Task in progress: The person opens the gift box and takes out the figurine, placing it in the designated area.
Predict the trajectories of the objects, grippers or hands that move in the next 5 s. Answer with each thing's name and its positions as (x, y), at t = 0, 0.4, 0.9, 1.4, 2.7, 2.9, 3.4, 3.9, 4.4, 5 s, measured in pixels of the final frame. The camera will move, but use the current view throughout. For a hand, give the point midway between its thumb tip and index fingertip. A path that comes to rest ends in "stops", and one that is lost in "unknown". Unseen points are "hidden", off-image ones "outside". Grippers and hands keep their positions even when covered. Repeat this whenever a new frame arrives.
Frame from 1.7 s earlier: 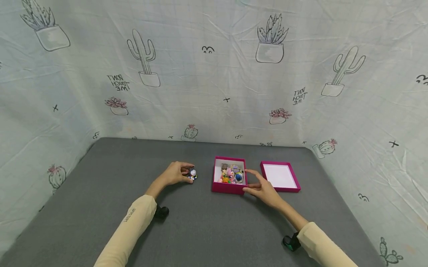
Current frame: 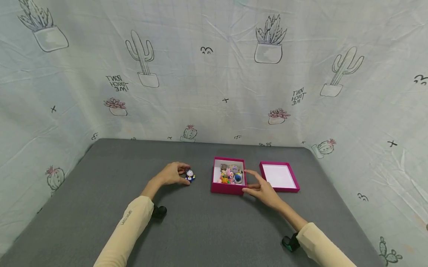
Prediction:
left hand: (187, 176) (187, 160) (206, 161) (213, 166) (221, 170) (221, 170) (220, 172) stops

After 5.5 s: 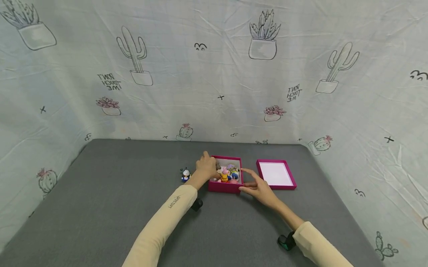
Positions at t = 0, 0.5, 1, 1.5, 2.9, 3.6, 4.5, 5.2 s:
brown-haired figurine in yellow and green: (219, 168) (218, 167) (217, 161) (213, 153) (212, 159) (205, 158) (178, 165) (164, 170)
left hand: (216, 173) (216, 170) (216, 164) (212, 155) (213, 159) (205, 159) (179, 165) (164, 169)

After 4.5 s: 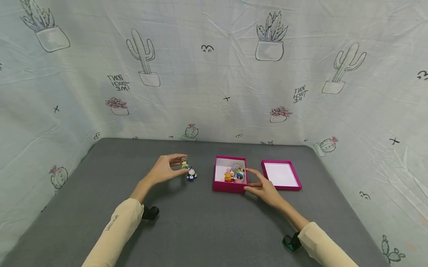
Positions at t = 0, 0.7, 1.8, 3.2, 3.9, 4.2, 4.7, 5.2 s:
brown-haired figurine in yellow and green: (185, 164) (170, 169) (174, 173) stops
left hand: (185, 164) (170, 168) (175, 174) (172, 175) (168, 161) (168, 163) (179, 164) (198, 166)

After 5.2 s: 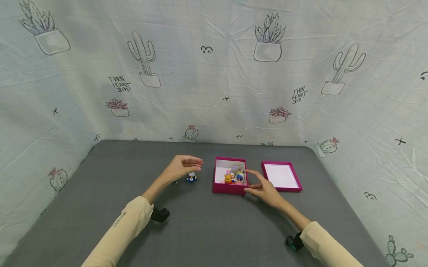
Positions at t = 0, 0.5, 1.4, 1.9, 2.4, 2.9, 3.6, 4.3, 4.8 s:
left hand: (198, 166) (209, 166) (226, 177) (227, 181) (223, 181) stops

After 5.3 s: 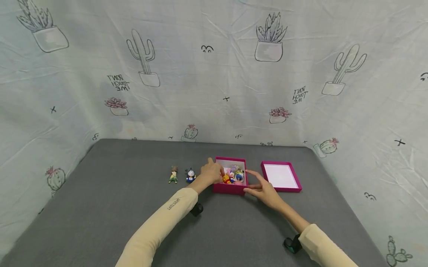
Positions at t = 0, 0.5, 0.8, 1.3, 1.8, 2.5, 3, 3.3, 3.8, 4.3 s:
yellow and red Winnie the Pooh figurine: (227, 179) (226, 177) (224, 175) (225, 172) (224, 169) (222, 164) (222, 165) (220, 165) (218, 164) (214, 163)
left hand: (221, 181) (221, 179) (222, 177) (223, 172) (222, 171) (220, 166) (220, 167) (221, 166) (221, 166) (215, 164)

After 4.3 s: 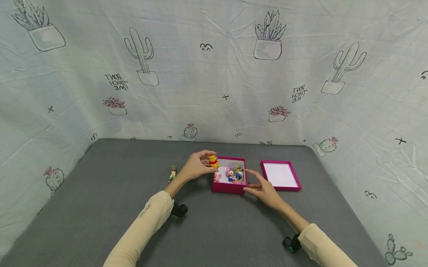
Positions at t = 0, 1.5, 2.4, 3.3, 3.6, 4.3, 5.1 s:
yellow and red Winnie the Pooh figurine: (213, 162) (157, 172) stops
left hand: (215, 163) (157, 174) stops

